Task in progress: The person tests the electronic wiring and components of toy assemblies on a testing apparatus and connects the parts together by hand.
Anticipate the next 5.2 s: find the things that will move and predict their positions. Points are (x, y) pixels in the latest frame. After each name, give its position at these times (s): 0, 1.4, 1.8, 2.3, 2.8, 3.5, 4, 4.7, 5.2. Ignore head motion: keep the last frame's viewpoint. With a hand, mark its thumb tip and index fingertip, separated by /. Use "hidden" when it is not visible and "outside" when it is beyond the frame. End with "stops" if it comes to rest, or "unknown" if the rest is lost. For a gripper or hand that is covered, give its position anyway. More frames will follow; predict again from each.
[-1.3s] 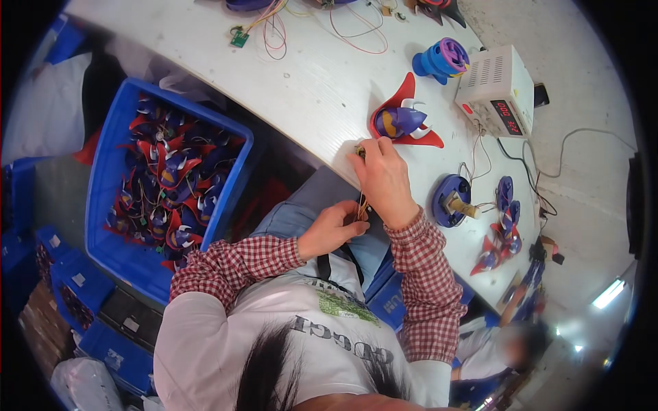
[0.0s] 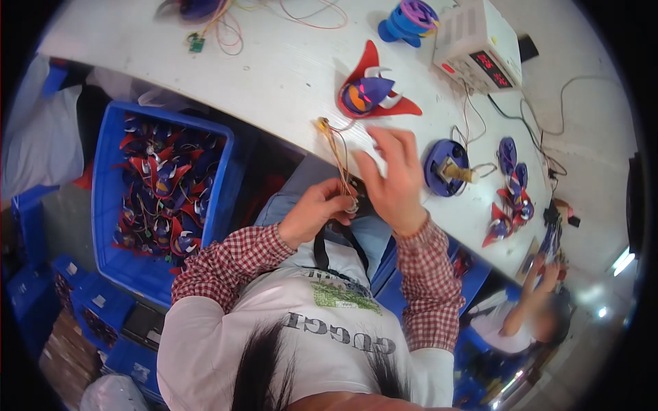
purple toy head with red collar: (370, 94) (370, 94) (370, 94) (370, 94) (370, 94) (370, 94) (370, 94) (370, 90) (383, 87)
round purple toy base: (445, 167) (445, 167) (445, 167) (445, 167) (445, 167) (445, 167) (454, 167) (468, 183) (468, 183)
wire harness with circuit boards and speaker: (339, 159) (371, 181) (382, 176) (391, 172) (395, 176) (414, 181) (414, 181) (414, 181) (416, 190)
wired battery test plug with white knob: (455, 172) (455, 172) (455, 172) (455, 172) (455, 172) (460, 174) (464, 191) (488, 203) (488, 203)
left hand: (354, 203)/(356, 201) (351, 211)/(361, 201) (361, 206)/(367, 198) (380, 193)/(381, 189) (373, 196)/(370, 192) (425, 210)/(443, 165) (436, 192)/(458, 142) (360, 108)/(341, 45) (379, 111)/(377, 72)
right hand: (358, 153)/(367, 135) (379, 209)/(372, 212) (387, 201)/(392, 192) (401, 196)/(409, 184) (383, 216)/(387, 210) (462, 193)/(479, 184) (467, 193)/(477, 192) (467, 201)/(487, 189) (355, 137)/(357, 127)

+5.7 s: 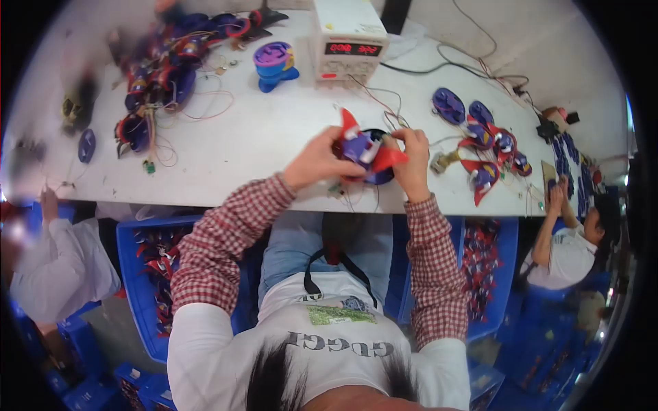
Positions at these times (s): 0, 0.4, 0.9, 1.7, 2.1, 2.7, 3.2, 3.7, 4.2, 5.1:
purple toy head with red collar: (362, 150) (367, 146) (79, 132) hidden hidden hidden hidden hidden hidden hidden
round purple toy base: (378, 167) (367, 161) (79, 141) hidden hidden hidden hidden hidden hidden hidden
wire harness with circuit boards and speaker: (342, 187) (324, 195) hidden hidden hidden hidden hidden hidden hidden hidden
purple toy head with red collar: (477, 136) (477, 136) (477, 136) (477, 136) (477, 136) (477, 137) (495, 130) (492, 145) (492, 141) (611, 270)
round purple toy base: (448, 106) (448, 106) (448, 106) (448, 106) (448, 106) (453, 110) (446, 98) (467, 20) (482, 6) (506, 17)
wire harness with circuit boards and speaker: hidden hidden hidden hidden hidden hidden (470, 142) (477, 138) (470, 129) (603, 223)
left hand: (359, 172)/(353, 138) (357, 176)/(343, 134) (91, 126)/(85, 114) (131, 88)/(133, 78) (373, 124)/(380, 107) (450, 128)/(463, 99) (441, 113)/(457, 86) (463, 39)/(482, 6) (487, 25)/outside unknown
right hand: (392, 143)/(397, 138) (379, 141)/(387, 129) (264, 192)/(267, 166) (260, 194)/(268, 174) (364, 218)/(376, 196) (479, 145)/(488, 123) (490, 141)/(498, 119) (484, 146)/(502, 129) (474, 142)/(491, 134) (605, 261)/(621, 244)

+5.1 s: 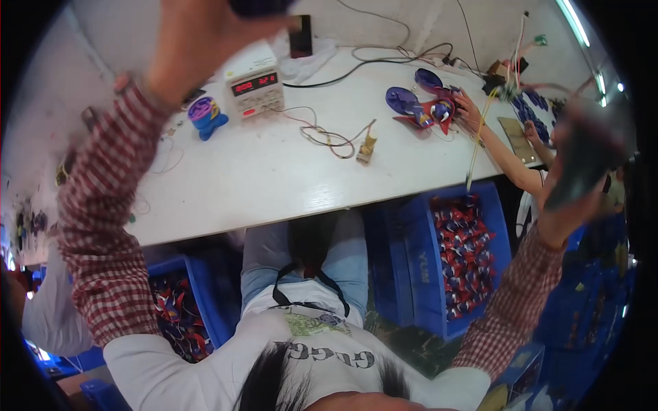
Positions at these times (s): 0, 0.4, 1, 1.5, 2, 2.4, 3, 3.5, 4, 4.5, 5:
wired battery test plug with white knob: (366, 149) (366, 149) (366, 149) (366, 149) (366, 149) (366, 149) (366, 149) (368, 146) (280, 175) (274, 177) (276, 185)
purple toy head with red collar: (586, 159) (376, 271) (223, 215) (187, 188) (188, 184) (195, 181) (201, 169) (202, 174) stops
round purple toy base: (259, 6) (249, 161) (222, 163) (222, 163) (252, 166) (251, 157) (261, 181) (266, 181) (272, 181) stops
wire harness with circuit boards and speaker: (504, 92) (295, 255) (246, 238) (221, 229) stops
left hand: (284, 30)/outside (263, 181)/(248, 136) (216, 238)/(197, 190) (202, 197)/(178, 177) (197, 194)/(179, 179) (201, 194)/(182, 172) (210, 186)/(194, 173) (255, 193)/(245, 184) (255, 179)/(252, 170) stops
right hand: (566, 150)/(578, 117) (371, 329)/(389, 205) (223, 225)/(214, 192) (189, 166)/(203, 157) (264, 170)/(267, 141) (268, 168)/(262, 142) (271, 206)/(265, 183) (368, 139)/(381, 128) (282, 178)/(282, 167) (274, 186)/(268, 175) (270, 188)/(268, 180)

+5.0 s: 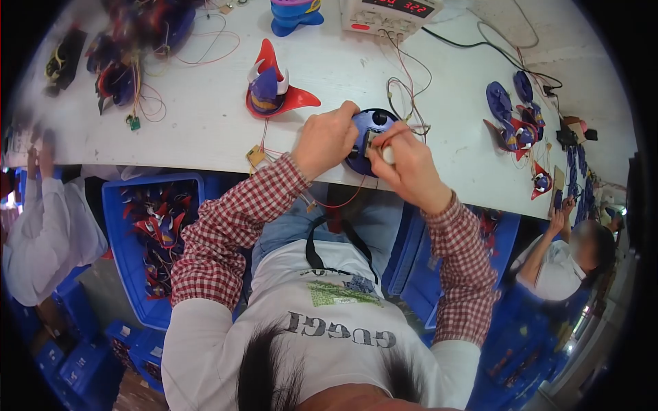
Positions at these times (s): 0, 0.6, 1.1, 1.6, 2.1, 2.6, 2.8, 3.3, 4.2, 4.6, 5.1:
wired battery test plug with white knob: (379, 148) (399, 132) stops
purple toy head with red collar: (270, 87) (270, 87) (275, 76) (281, 66) stops
round purple toy base: (372, 141) (388, 129) stops
wire harness with circuit boards and speaker: (273, 167) (273, 167) (287, 168) (288, 172) (285, 178) (291, 170) (295, 168) (304, 159) (285, 158) (269, 162) (237, 171)
left hand: (351, 123)/(353, 109) (270, 113)/(234, 58) (291, 99)/(257, 51) (279, 206)/(272, 198) (260, 190)/(255, 175) (266, 144)/(270, 130) (269, 138)/(274, 127) (280, 126)/(286, 114) (269, 198)/(269, 190) (263, 219)/(268, 211) (263, 223)/(269, 216)
right hand: (376, 153)/(379, 143) (405, 142)/(414, 125) (309, 216)/(313, 192) (315, 210)/(309, 202) (320, 210)/(314, 208) (332, 197)/(321, 191) (331, 198)/(320, 192) (335, 190)/(324, 184) (332, 190)/(325, 183) (333, 173)/(335, 153) (264, 156)/(248, 136)

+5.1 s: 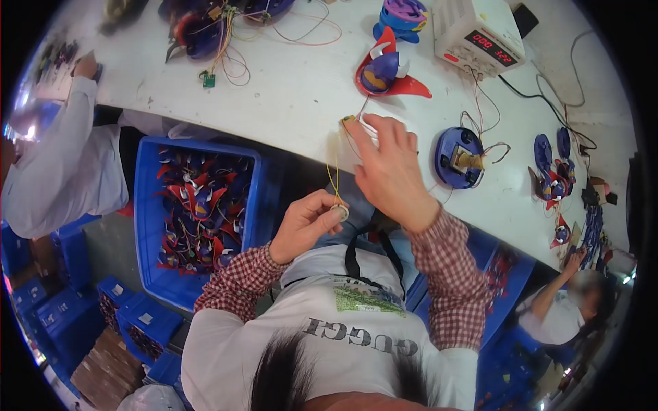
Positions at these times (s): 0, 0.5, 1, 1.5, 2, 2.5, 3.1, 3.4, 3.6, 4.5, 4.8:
wire harness with circuit boards and speaker: (342, 159) (341, 154) (349, 146) (364, 146) (378, 151) (376, 146) stops
left hand: (338, 217)/(345, 211) (345, 207)/(353, 201) (357, 192)/(363, 187) (368, 191)/(373, 187) (379, 193)/(384, 188) (400, 189)/(401, 184) (404, 173)/(402, 180) (402, 175)/(401, 184) stops
right hand: (361, 153)/(356, 128) (352, 117)/(352, 108) (359, 113)/(361, 112) (383, 123)/(381, 108) (426, 190)/(425, 181) (422, 182)/(422, 173) (422, 188)/(424, 176) (419, 191)/(420, 180) (418, 190)/(419, 181) (415, 194)/(418, 188) (414, 194)/(416, 189)

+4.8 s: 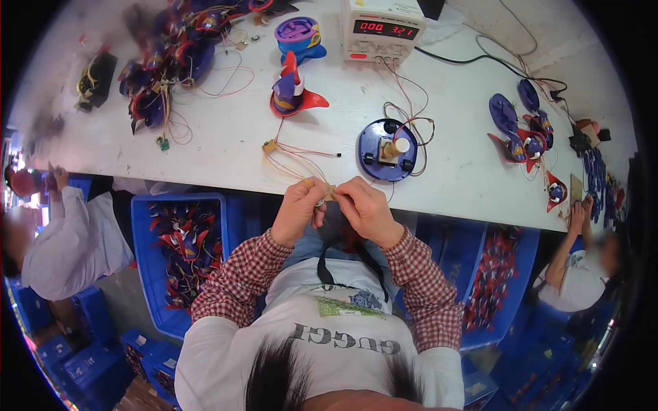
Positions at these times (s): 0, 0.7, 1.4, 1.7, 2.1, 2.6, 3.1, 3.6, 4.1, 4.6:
wired battery test plug with white knob: (393, 149) (393, 149) (393, 149) (393, 149) (396, 150) (441, 176) (460, 168) stops
purple toy head with red collar: (290, 91) (290, 91) (290, 91) (290, 91) (290, 91) (290, 91) (290, 91) (299, 89) (323, 98) (390, 139)
wire harness with circuit boards and speaker: (296, 162) (306, 148) (301, 150) (301, 150) (301, 150) (301, 150) (301, 150) (317, 148) (373, 153) (364, 190)
left hand: (324, 187)/(326, 195) (319, 173)/(321, 165) (325, 180)/(315, 163) (385, 185)/(369, 139) (394, 183)/(385, 122) (400, 181)/(382, 119) (281, 120)/(252, 70) (298, 111)/(289, 74) (323, 117)/(326, 89) (379, 164)/(368, 129)
right hand: (341, 199)/(338, 193) (545, 269)/(518, 263) (543, 288)/(532, 278) (536, 289)/(529, 283) (404, 167)/(414, 146) (435, 175)/(439, 169) (456, 176)/(475, 161) (266, 147)/(268, 135) (395, 124)/(398, 119) (410, 136)/(416, 124)

